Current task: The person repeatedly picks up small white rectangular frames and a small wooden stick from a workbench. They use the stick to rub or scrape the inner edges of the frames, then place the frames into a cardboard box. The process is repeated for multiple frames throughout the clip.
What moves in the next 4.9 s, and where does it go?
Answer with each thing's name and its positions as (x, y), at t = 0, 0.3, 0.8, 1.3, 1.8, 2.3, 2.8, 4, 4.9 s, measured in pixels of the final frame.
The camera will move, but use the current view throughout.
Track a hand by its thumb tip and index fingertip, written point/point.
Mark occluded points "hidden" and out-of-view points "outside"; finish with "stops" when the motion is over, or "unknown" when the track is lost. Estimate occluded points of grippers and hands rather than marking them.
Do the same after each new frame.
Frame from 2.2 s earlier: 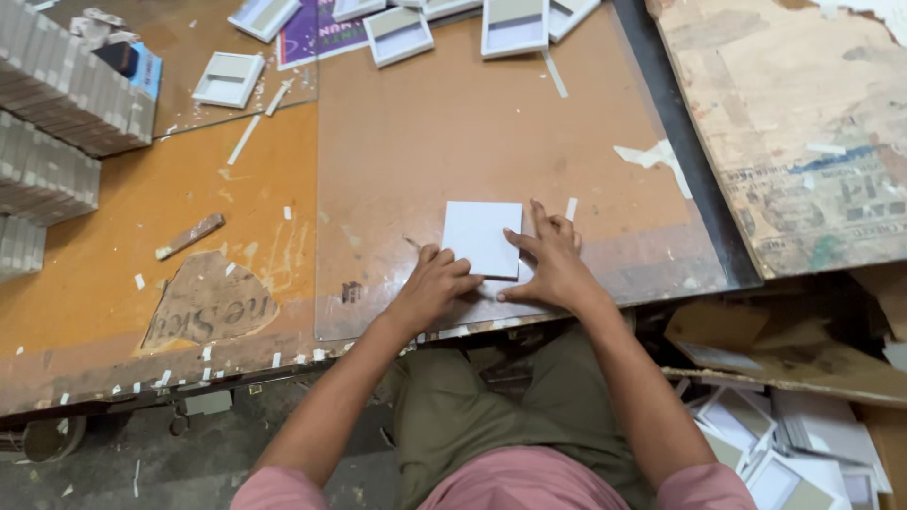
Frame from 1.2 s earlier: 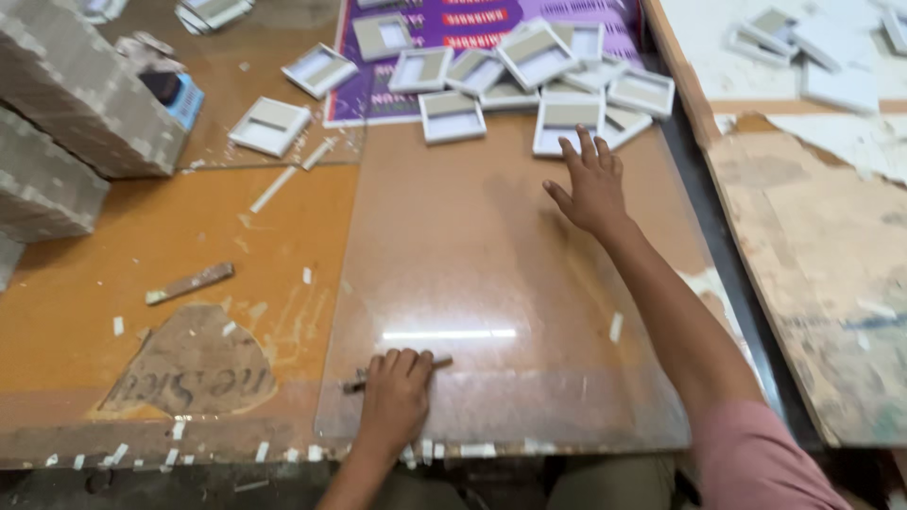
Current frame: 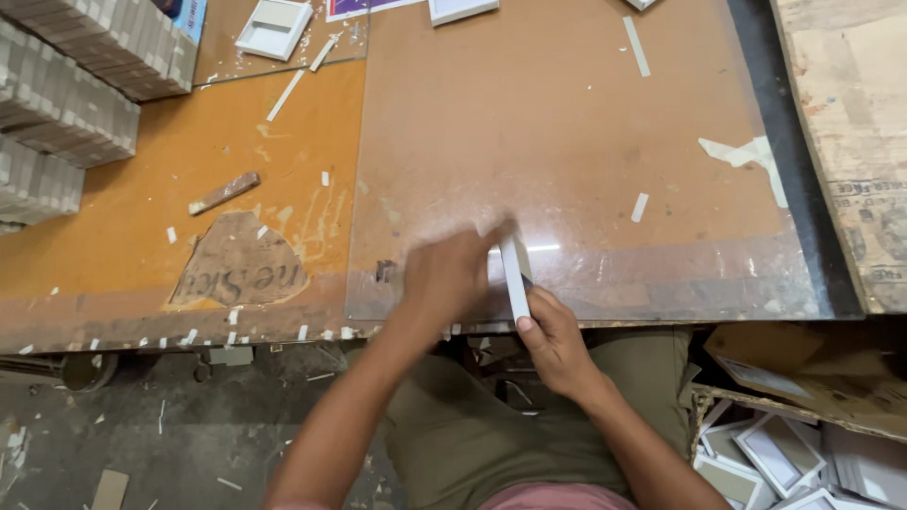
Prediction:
small flat wooden stick: (485, 244) (486, 274) (486, 312) (413, 213) (468, 301) (431, 267) (443, 313) (470, 233) (479, 313)
white rectangular frame: (516, 279) (525, 260) (481, 276) (492, 273) (475, 264) (479, 290) (480, 300) (537, 212) (514, 267)
left hand: (482, 249)/(507, 219) (511, 287)/(512, 245) (520, 330)/(504, 284) (457, 189)/(446, 194) (489, 300)/(486, 262) (452, 259)/(449, 267) (486, 320)/(475, 279) (489, 224)/(503, 215) (484, 313)/(502, 296)
right hand: (521, 316)/(513, 308) (511, 329)/(503, 289) (486, 330)/(511, 264) (487, 305)/(498, 261) (486, 341)/(485, 270) (478, 316)/(474, 278) (489, 393)/(470, 284) (512, 280)/(622, 240) (511, 321)/(536, 266)

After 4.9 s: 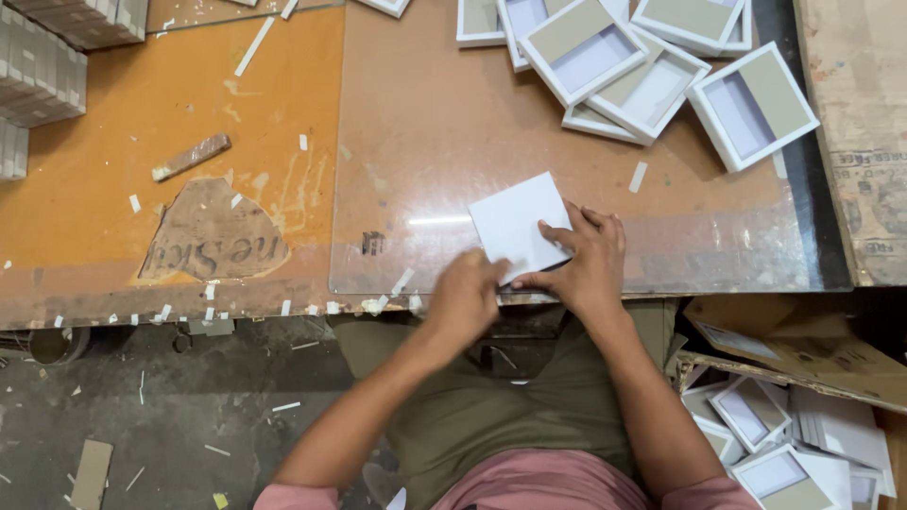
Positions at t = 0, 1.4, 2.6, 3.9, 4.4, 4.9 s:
small flat wooden stick: (485, 278) (451, 308) (526, 282) (468, 283) (421, 245) (497, 290)
white rectangular frame: (520, 227) (596, 280) hidden hidden hidden hidden
white rectangular frame: (753, 106) (753, 106) (494, 251) (438, 247) (458, 279) (463, 244)
left hand: (489, 277)/(508, 259) (476, 319)/(484, 312) (524, 292)/(537, 254) (466, 289)/(462, 257) (439, 261)/(431, 234) (483, 317)/(496, 273)
right hand: (519, 284)/(544, 226) (559, 318)/(602, 227) (608, 257)/(522, 223) (471, 294)/(465, 253) (465, 292)/(461, 269) (467, 286)/(476, 233)

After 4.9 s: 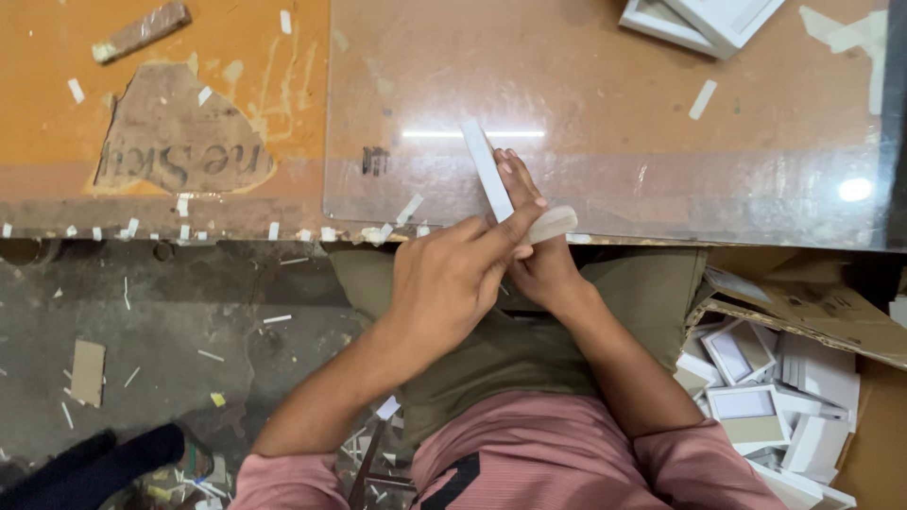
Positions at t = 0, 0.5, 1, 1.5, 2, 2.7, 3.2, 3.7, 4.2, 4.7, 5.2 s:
small flat wooden stick: (527, 235) (473, 179) (513, 200) (465, 118) (470, 251) (451, 232) (396, 220) (424, 213) (528, 223) (497, 221) (494, 230)
white rectangular frame: (490, 177) (508, 230) (486, 175) (509, 187) (511, 174) (519, 181) hidden hidden hidden hidden hidden
white rectangular frame: outside outside outside outside outside outside outside (588, 41) (504, 162) (462, 164) (456, 178)
left hand: (507, 264)/(529, 215) (501, 214)/(486, 165) (498, 207)/(503, 167) (477, 141)/(485, 126) (463, 252)/(475, 237) (446, 248)/(475, 228) (400, 224)/(411, 208) (426, 220)/(431, 194) (503, 225)/(525, 181) (503, 239)/(494, 195) (506, 239)/(500, 210)
right hand: (485, 224)/(504, 163) (483, 239)/(510, 187) (504, 222)/(491, 186) (503, 268)/(577, 148) (509, 245)/(574, 145) (521, 255)/(549, 175) unknown

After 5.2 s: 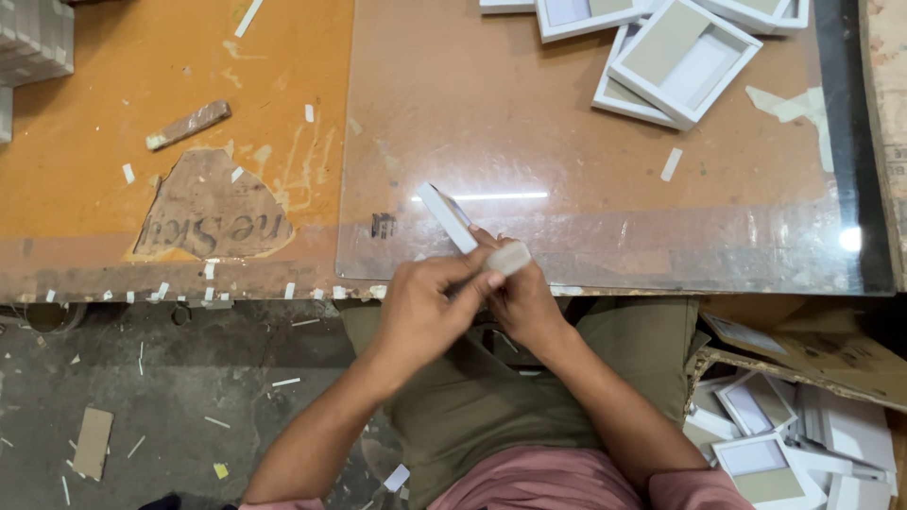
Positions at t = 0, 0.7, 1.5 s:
small flat wooden stick: (488, 269) (355, 157) (498, 271)
white rectangular frame: (453, 224) (464, 239) (475, 225)
left hand: (498, 276)/(493, 251) (379, 174)/(380, 173) (486, 280)/(492, 246)
right hand: (478, 277)/(478, 231) (486, 274)/(481, 234) (498, 278)/(490, 229)

